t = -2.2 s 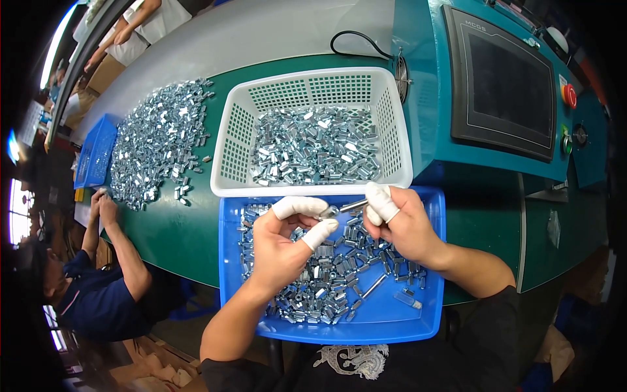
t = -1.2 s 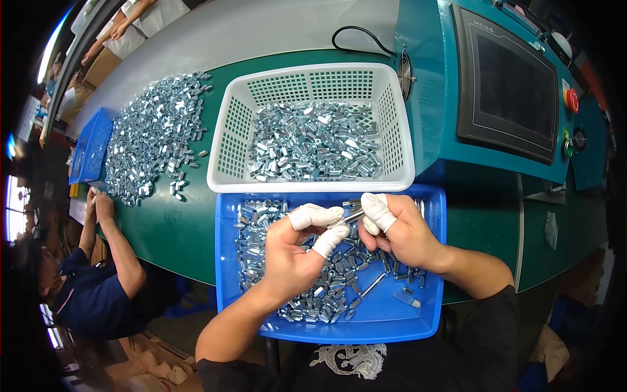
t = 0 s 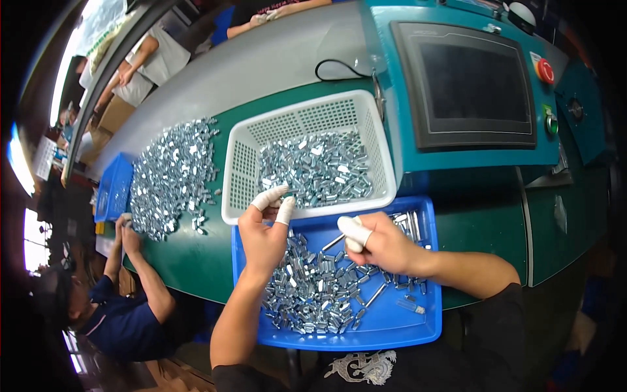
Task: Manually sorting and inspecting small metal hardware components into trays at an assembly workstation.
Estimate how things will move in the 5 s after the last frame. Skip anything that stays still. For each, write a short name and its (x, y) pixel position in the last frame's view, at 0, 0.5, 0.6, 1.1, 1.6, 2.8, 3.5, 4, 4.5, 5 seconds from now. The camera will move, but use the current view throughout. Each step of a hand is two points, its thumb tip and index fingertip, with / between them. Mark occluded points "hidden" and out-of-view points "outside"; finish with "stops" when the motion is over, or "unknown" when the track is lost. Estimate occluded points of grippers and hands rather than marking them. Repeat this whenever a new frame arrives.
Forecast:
steel gauge pin: (335, 241) (327, 245) (328, 242) (337, 244) (350, 209) (351, 197) (439, 176) (367, 197) (342, 218) (342, 227)
left hand: (292, 202)/(287, 190) (319, 165)/(298, 156) (332, 158)/(311, 146) (321, 170)/(317, 161) (285, 200)/(273, 187) (392, 331)/(404, 320) (402, 237)/(400, 233) (381, 248)/(387, 234) (315, 228)/(321, 211) (332, 243)/(328, 230)
right hand: (341, 223)/(357, 255) (333, 227)/(352, 258) (333, 225)/(352, 254) (344, 228)/(359, 256) (365, 188)/(367, 227) (366, 183)/(366, 216) (471, 157)/(446, 231) (393, 179)/(394, 228) (356, 202)/(358, 231) (352, 212)/(358, 243)

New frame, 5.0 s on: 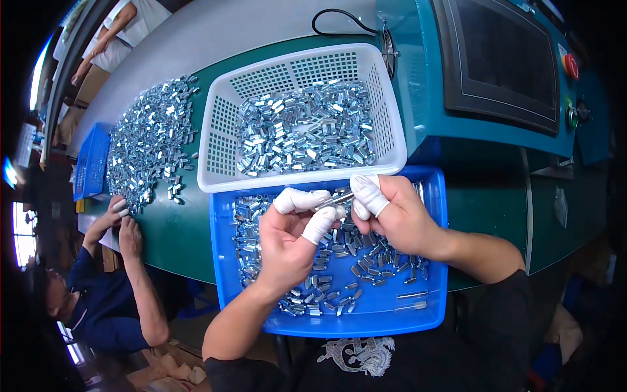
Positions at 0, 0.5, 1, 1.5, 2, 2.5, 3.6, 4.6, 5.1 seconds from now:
steel gauge pin: (343, 198) (348, 187) (352, 177) (349, 184) (343, 195) (346, 204) (349, 183) (345, 205) (349, 198)
silver hex coupling nut: (324, 205) (344, 222) hidden hidden hidden hidden hidden hidden hidden
silver hex coupling nut: hidden hidden hidden hidden (322, 203) (334, 209) hidden hidden hidden
left hand: (330, 216)/(326, 201) (352, 225)/(343, 208) (295, 180)/(288, 165) (340, 236)/(343, 226) (330, 215)/(323, 194) (337, 217)/(337, 205) (336, 220)/(335, 209) (337, 217)/(334, 207) (339, 217)/(327, 201)
right hand: (357, 180)/(361, 218) (349, 191)/(337, 234) (364, 160)/(380, 203) (366, 158)/(372, 206) (358, 176)/(362, 213) (348, 186)/(363, 229) (368, 158)/(378, 208) (352, 184)/(364, 226) (356, 176)/(366, 223)

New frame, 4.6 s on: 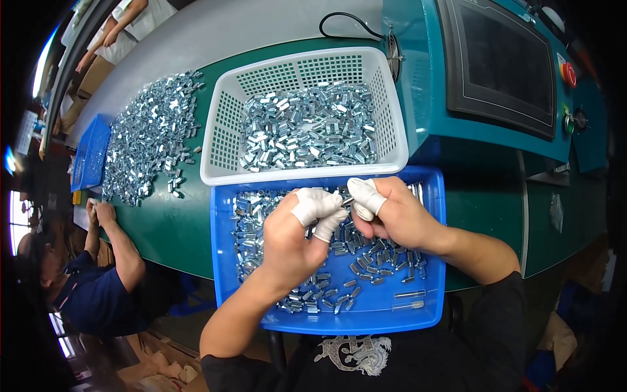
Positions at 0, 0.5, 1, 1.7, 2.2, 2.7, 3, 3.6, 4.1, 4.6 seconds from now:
steel gauge pin: (348, 201) (352, 194) (353, 187) (354, 177) (353, 182) (348, 196) (350, 199) (352, 189) (353, 181) (350, 184)
silver hex coupling nut: (336, 205) (341, 198) (350, 206) hidden hidden hidden hidden hidden hidden hidden
silver hex coupling nut: hidden hidden hidden hidden (309, 190) (330, 202) (335, 206) (347, 210) hidden hidden
left hand: (339, 213)/(337, 202) (342, 212)/(331, 196) (351, 215)/(342, 200) (320, 224)/(319, 214) (309, 193)/(309, 177) (329, 215)/(324, 200) (336, 219)/(327, 196) (348, 219)/(342, 201) (283, 166)/(270, 143) (336, 224)/(328, 213)
right hand: (356, 181)/(366, 222) (359, 172)/(368, 219) (358, 177)/(372, 218) (373, 153)/(382, 204) (373, 160)/(373, 203) (360, 179)/(366, 220) (357, 177)/(371, 227) (356, 185)/(333, 226) (370, 158)/(376, 201) (368, 161)/(376, 207)

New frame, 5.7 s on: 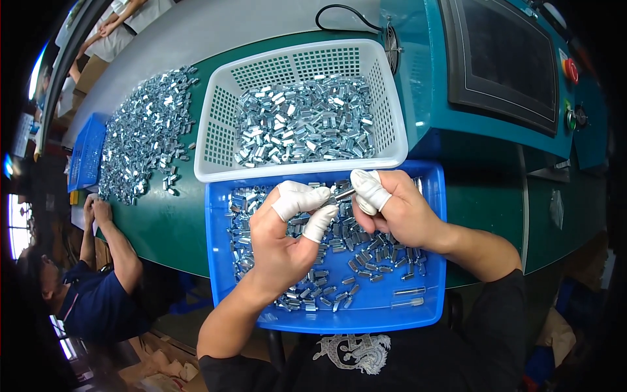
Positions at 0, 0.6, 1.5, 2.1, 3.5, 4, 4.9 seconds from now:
steel gauge pin: (346, 194) (353, 203) (350, 178) (346, 181) (353, 200) (341, 188) (338, 193)
silver hex coupling nut: (330, 200) (341, 210) hidden hidden hidden hidden hidden
silver hex coupling nut: hidden hidden hidden (321, 188) (338, 204) hidden hidden
left hand: (332, 211)/(328, 197) (345, 219)/(340, 199) (320, 204)/(314, 195) (322, 198)/(324, 177) (339, 215)/(334, 201) (299, 186)/(289, 170) (323, 208)/(319, 190)
right hand: (357, 175)/(365, 219) (352, 178)/(349, 226) (370, 153)/(376, 201) (365, 160)/(367, 200) (354, 181)/(360, 228) (361, 169)/(367, 213) (354, 179)/(366, 222)

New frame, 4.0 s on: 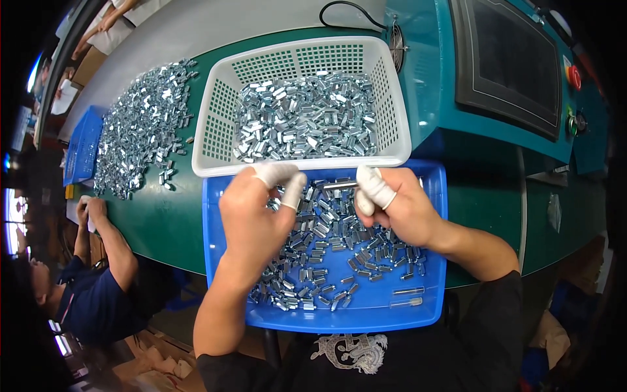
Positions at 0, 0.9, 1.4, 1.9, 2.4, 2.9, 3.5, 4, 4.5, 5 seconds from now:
steel gauge pin: (342, 185) (339, 191) (342, 192) (349, 194) (352, 192) (355, 190) (349, 173) (351, 180) (356, 188) (350, 195)
silver hex coupling nut: hidden (319, 196) (322, 198) (332, 200) (343, 207) (342, 195) hidden hidden hidden hidden
silver hex coupling nut: hidden hidden hidden hidden hidden hidden hidden (322, 181) (336, 193) (336, 196)
left hand: (299, 182)/(290, 166) (323, 206)/(320, 187) (321, 208)/(320, 193) (341, 212)/(325, 177) (348, 220)/(338, 202) (336, 204)/(327, 188) (308, 222)/(308, 213) (319, 196)/(321, 174) (336, 200)/(336, 188) (338, 212)/(325, 180)
right hand: (363, 167)/(368, 212) (356, 177)/(367, 220) (360, 176)/(368, 220) (360, 172)/(374, 231) (355, 179)/(384, 230) (359, 171)/(376, 218) (369, 152)/(381, 208) (370, 159)/(381, 209) (370, 170)/(372, 210) (356, 170)/(377, 227)

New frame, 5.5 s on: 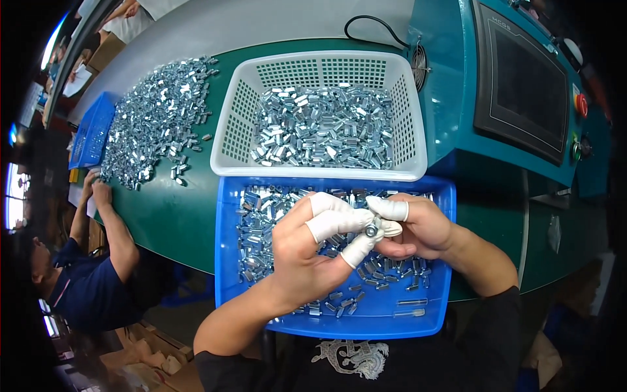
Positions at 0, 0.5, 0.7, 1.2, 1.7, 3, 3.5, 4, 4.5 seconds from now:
silver hex coupling nut: (372, 230) (340, 187) hidden hidden hidden hidden hidden hidden hidden
silver hex coupling nut: hidden hidden hidden hidden (343, 197) (361, 204) (366, 214) hidden hidden
left hand: (368, 232)/(365, 219) (342, 197)/(335, 177) (305, 164)/(287, 132) (323, 201)/(311, 195) (344, 212)/(341, 194) (360, 222)/(351, 199) (369, 221)/(366, 202) (297, 159)/(285, 141) (323, 207)/(310, 196)
right hand: (373, 194)/(374, 238) (384, 169)/(389, 212) (386, 171)/(396, 216) (385, 173)/(391, 221) (386, 174)/(385, 212) (386, 174)/(391, 220) (371, 193)/(390, 230) (390, 170)/(393, 216) (386, 176)/(385, 213)

